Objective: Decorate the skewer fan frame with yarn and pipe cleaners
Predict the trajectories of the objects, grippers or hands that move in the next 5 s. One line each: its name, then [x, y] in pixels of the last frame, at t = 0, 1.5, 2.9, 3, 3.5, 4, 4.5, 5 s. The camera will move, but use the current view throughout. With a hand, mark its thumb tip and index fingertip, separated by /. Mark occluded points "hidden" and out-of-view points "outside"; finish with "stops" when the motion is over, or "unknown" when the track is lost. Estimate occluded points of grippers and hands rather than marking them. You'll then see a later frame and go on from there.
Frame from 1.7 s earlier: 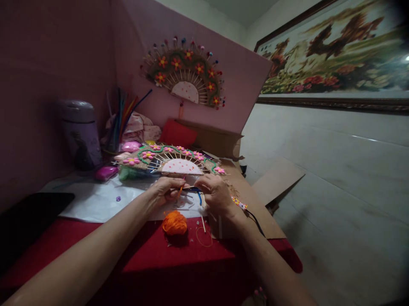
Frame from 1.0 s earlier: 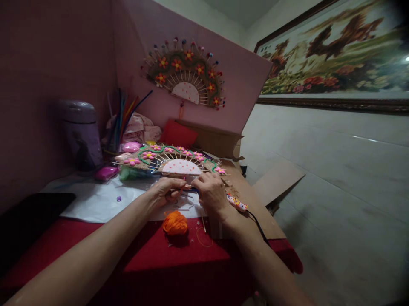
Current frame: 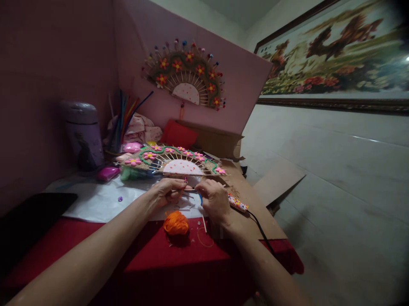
right hand: [201, 192]/[195, 192] [196, 201]/[193, 203] [202, 196]/[197, 198] [201, 196]/[197, 197] [197, 195]/[194, 195] [198, 196]/[193, 194] [198, 206]/[193, 210] [195, 196]/[192, 194]

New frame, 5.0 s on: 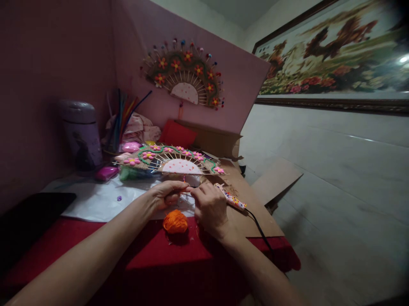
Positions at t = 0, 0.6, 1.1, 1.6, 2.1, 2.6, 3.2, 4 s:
right hand: [194, 195]/[191, 194] [200, 198]/[196, 200] [198, 206]/[194, 205] [201, 195]/[198, 194] [196, 192]/[195, 193] [196, 192]/[195, 194] [195, 192]/[196, 195] [192, 193]/[189, 192]

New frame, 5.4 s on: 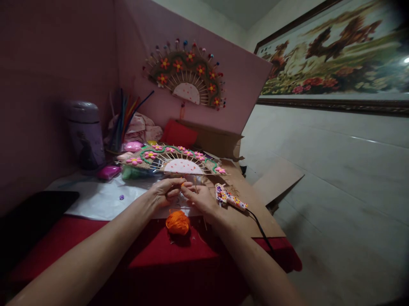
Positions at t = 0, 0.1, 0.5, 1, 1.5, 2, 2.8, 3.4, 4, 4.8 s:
small orange yarn tassel: [183, 185] [182, 186] [184, 186] [186, 187] [190, 193] stops
left hand: [185, 180]/[187, 184] [184, 180]/[186, 184] [184, 180]/[185, 181] [187, 180]/[186, 187] [193, 187]/[191, 182] [182, 174]/[180, 183] [158, 157]/[159, 171] [157, 159]/[162, 160] [133, 190]/[135, 195] [209, 156]/[199, 170]
right hand: [181, 190]/[185, 197] [181, 190]/[185, 198] [193, 201]/[195, 201] [199, 196]/[199, 196] [202, 193]/[199, 201] [205, 185]/[203, 192] [216, 169]/[212, 167] [213, 181]/[209, 182] [214, 173]/[214, 178] [204, 169]/[202, 164]

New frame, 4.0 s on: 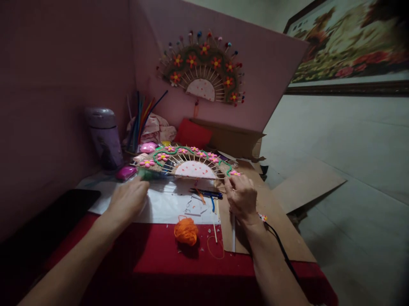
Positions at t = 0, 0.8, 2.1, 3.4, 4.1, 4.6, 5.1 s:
skewer fan with pink flowers: [189, 160] [189, 160] [189, 160] [199, 142] [204, 142] [211, 142] [220, 142]
clear bag of colorful clay: [152, 175] [152, 175] [152, 175] [152, 175] [152, 175] [152, 175] [169, 167]
left hand: [145, 192]/[148, 196] [221, 164]/[210, 177] [191, 142]/[192, 148] [193, 174]/[188, 167] [188, 179]/[185, 184] [190, 159]/[192, 159] [179, 176]/[186, 177]
right hand: [227, 179]/[228, 184] [215, 177]/[213, 171] [218, 169]/[217, 175] [217, 167]/[218, 165] [223, 167]/[223, 164] [223, 166]/[224, 163] [227, 164]/[227, 163]

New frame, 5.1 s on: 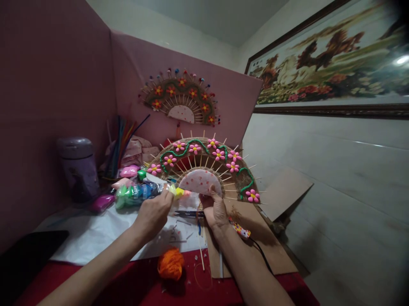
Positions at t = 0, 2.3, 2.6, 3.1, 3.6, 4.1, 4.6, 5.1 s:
skewer fan with pink flowers: [201, 164] hidden [210, 163] [208, 162] [207, 162] [212, 158] [207, 162] [207, 162]
dark blue thread snips: [190, 214] [190, 214] [190, 214] [190, 214] [196, 214] [183, 190] [140, 164] hidden
left hand: [163, 202]/[170, 202] [180, 193]/[180, 190] [163, 194]/[165, 183] [168, 195]/[172, 185] [189, 215]/[193, 217] [175, 191]/[179, 187] [140, 168]/[138, 162] [135, 163]/[134, 157]

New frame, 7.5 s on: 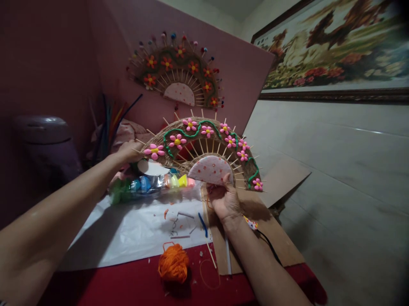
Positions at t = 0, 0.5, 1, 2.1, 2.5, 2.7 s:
white paper semicircle: [154, 168] [154, 168] [154, 168] [152, 169] [150, 162] [154, 159]

